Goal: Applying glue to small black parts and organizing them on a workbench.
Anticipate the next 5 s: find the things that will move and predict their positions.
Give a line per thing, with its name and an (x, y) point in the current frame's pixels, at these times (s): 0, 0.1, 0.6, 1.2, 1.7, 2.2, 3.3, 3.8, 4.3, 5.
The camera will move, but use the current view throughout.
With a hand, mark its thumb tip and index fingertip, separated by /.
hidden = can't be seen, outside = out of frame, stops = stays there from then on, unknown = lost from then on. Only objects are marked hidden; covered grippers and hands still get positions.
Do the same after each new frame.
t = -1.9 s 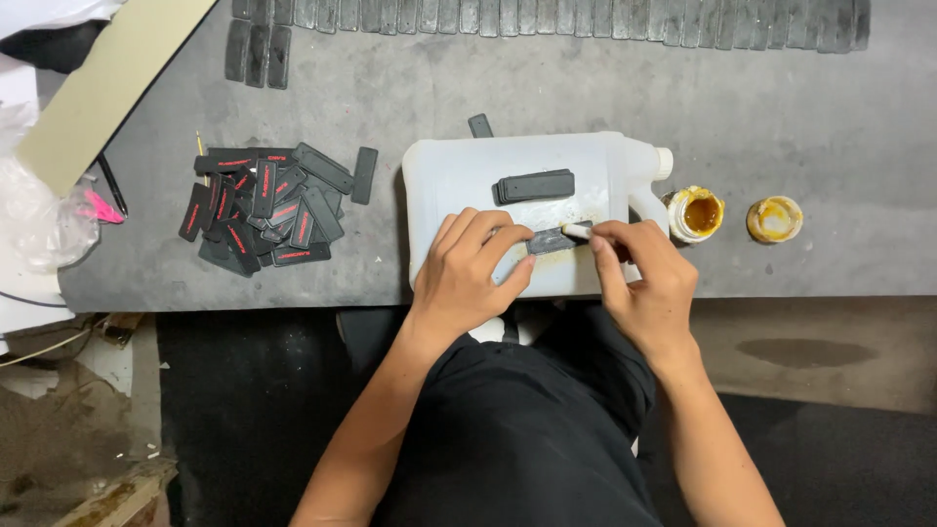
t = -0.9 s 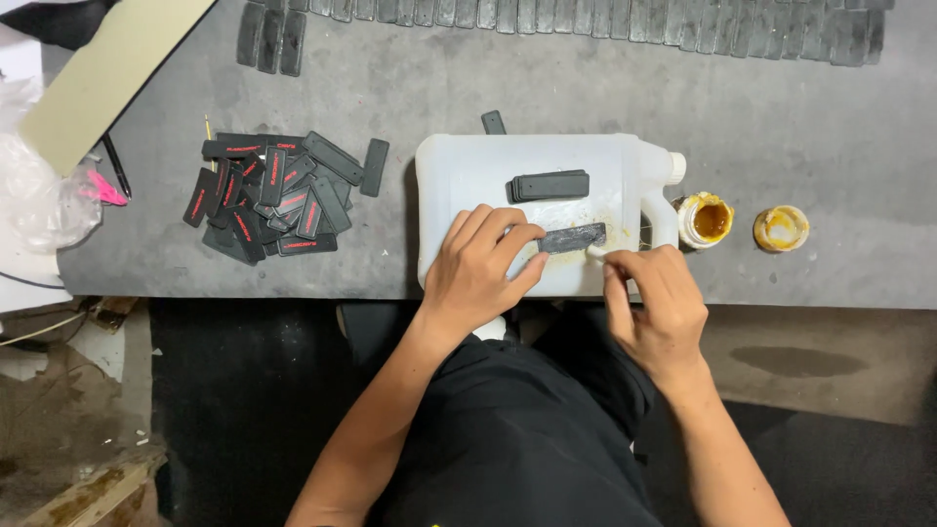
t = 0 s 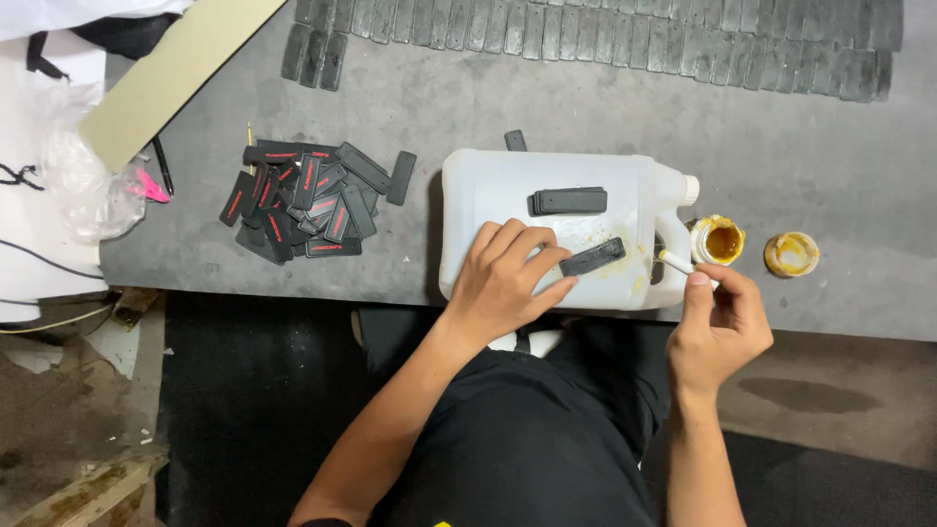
white glue applicator stick: (685, 268) (683, 265) (678, 255) (683, 222) (686, 214) (689, 218) stops
small black rectangular part: (591, 256) (591, 256) (453, 158) (360, 79) (358, 68) (355, 67) (351, 75) (352, 74) (362, 75) (355, 70)
left hand: (573, 273)/(563, 258) (576, 281)/(562, 253) (435, 187)/(424, 167) (359, 94)/(343, 82) (364, 90)/(342, 80) (347, 94)/(337, 82) (350, 107)/(332, 82) (345, 100)/(332, 81) (356, 105)/(345, 86) (367, 101)/(357, 100)
right hand: (704, 274)/(706, 269) (701, 272)/(704, 267) (695, 261)/(699, 256) (695, 229)/(702, 221) (699, 219)/(705, 211) (703, 222)/(710, 217) (705, 233)/(711, 221) stops

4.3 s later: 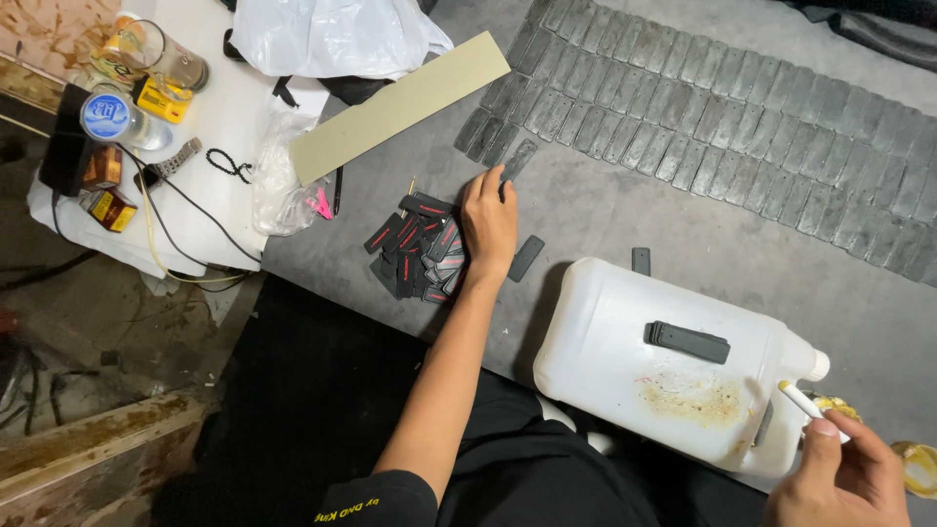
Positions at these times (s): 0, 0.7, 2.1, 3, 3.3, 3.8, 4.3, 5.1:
white glue applicator stick: (811, 410) (811, 408) (813, 413) (884, 494) (894, 490) (854, 437) (867, 474) (906, 480)
small black rectangular part: (693, 341) (693, 341) (693, 341) (691, 340) (700, 392) (697, 397) (696, 386) (696, 405)
left hand: (504, 184)/(501, 167) (518, 187)/(511, 185) (523, 194)/(516, 187) (676, 354)/(684, 324) (690, 406)/(699, 380) (684, 413)/(692, 384) (680, 399)/(679, 382) (679, 415)/(677, 401)
right hand: (823, 425)/(834, 414) (823, 423)/(833, 413) (826, 430)/(836, 419) (885, 509)/(907, 502) (909, 505)/(917, 499) (853, 435)/(869, 438) (881, 484)/(876, 473) outside/(911, 495)

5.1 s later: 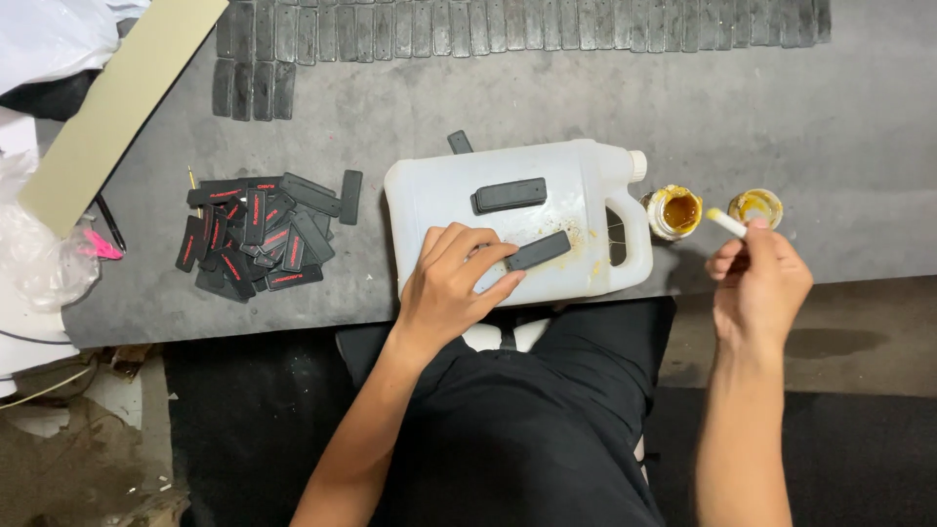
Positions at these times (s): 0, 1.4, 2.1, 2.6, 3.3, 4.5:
white glue applicator stick: (731, 224) (523, 264) (509, 260) (537, 265) (541, 250) (566, 255)
left hand: (521, 267)/(511, 254) (460, 258)/(484, 230) stops
right hand: (755, 219)/(737, 234) (529, 268)/(528, 265) (520, 265)/(511, 265) (546, 269)/(538, 270) (551, 251)/(543, 249) (577, 262)/(569, 260)

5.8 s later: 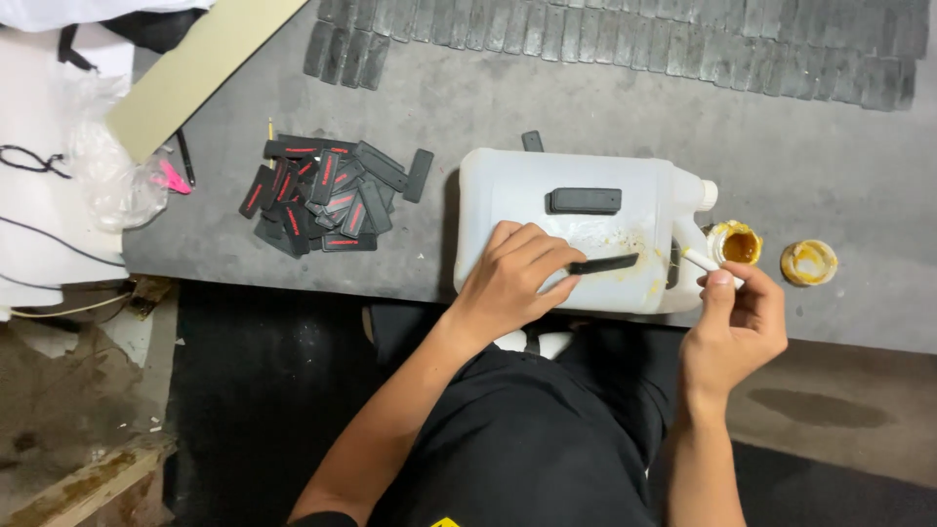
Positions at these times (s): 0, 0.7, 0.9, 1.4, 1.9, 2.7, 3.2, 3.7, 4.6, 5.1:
white glue applicator stick: (710, 266) (707, 242) (706, 239) (714, 231) (715, 233) (709, 231) (705, 236) stops
small black rectangular part: (603, 263) (439, 114) (401, 89) (393, 82) (396, 84) (387, 78) (393, 74) stops
left hand: (575, 273)/(579, 263) (416, 143)/(411, 129) (388, 112)/(387, 98) (377, 117)/(372, 90) (388, 126)/(375, 105) (402, 140)/(393, 116) (384, 106)/(378, 107) (397, 108)/(388, 115) (430, 128)/(428, 100) (399, 128)/(396, 105)
right hand: (727, 273)/(729, 269) (723, 250)/(727, 246) (722, 243)/(726, 242) (731, 238)/(736, 233) (731, 237)/(737, 235) (725, 234)/(732, 231) (720, 240)/(727, 238) stops

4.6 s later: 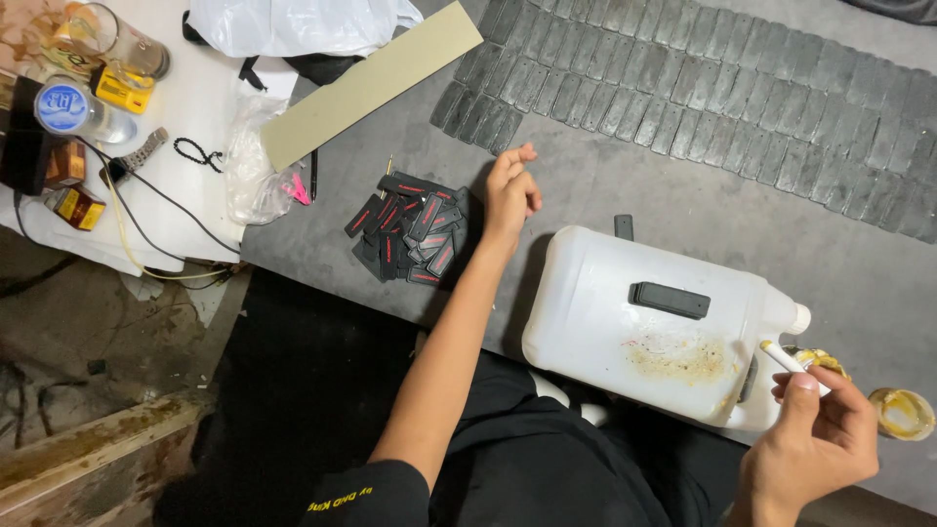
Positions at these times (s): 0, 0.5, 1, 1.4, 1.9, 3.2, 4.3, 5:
white glue applicator stick: (792, 366) (792, 372) (794, 384) (803, 392) (807, 390) (852, 398) (920, 425) (860, 414)
small black rectangular part: (672, 299) (672, 299) (672, 299) (672, 299) (672, 299) (672, 346) (673, 358) (671, 357)
left hand: (529, 190)/(533, 165) (501, 186)/(503, 164) (497, 189)/(498, 167) (505, 187)/(506, 163) (626, 279)/(639, 262) (651, 358)/(656, 337) (652, 367)/(655, 345) (647, 362)/(650, 346)
right hand: (811, 377)/(817, 375) (810, 382)/(817, 379) (812, 395)/(820, 394) (821, 406)/(828, 403) (827, 403)/(832, 400) (875, 404)/(870, 406) outside/(922, 425) (901, 419)/(859, 430)

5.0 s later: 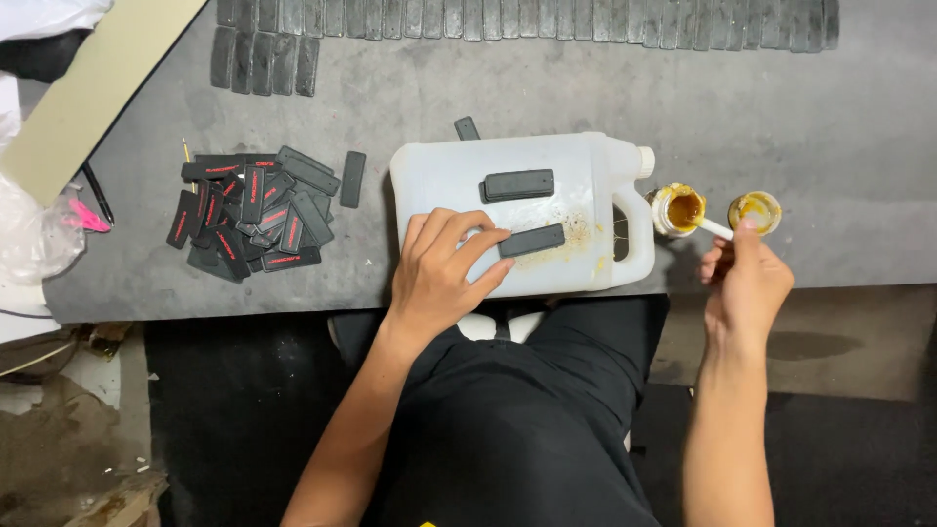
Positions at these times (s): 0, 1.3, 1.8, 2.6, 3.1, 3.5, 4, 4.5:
white glue applicator stick: (716, 228) (831, 217) (530, 255) (512, 250) (520, 256) (526, 251) (540, 236) (567, 247)
left hand: (509, 254)/(505, 238) (498, 254)/(497, 237) (498, 256)/(494, 236) (446, 254)/(478, 218) (445, 253)/(477, 216) (449, 251)/(478, 219) (498, 253)/(488, 240) (498, 254)/(487, 241)
right hand: (747, 218)/(719, 243) (851, 234)/(852, 227) (539, 259)/(537, 254) (525, 255)/(520, 249) (536, 262)/(526, 259) (537, 259)/(529, 255) (555, 235)/(551, 234) (574, 244)/(572, 243)

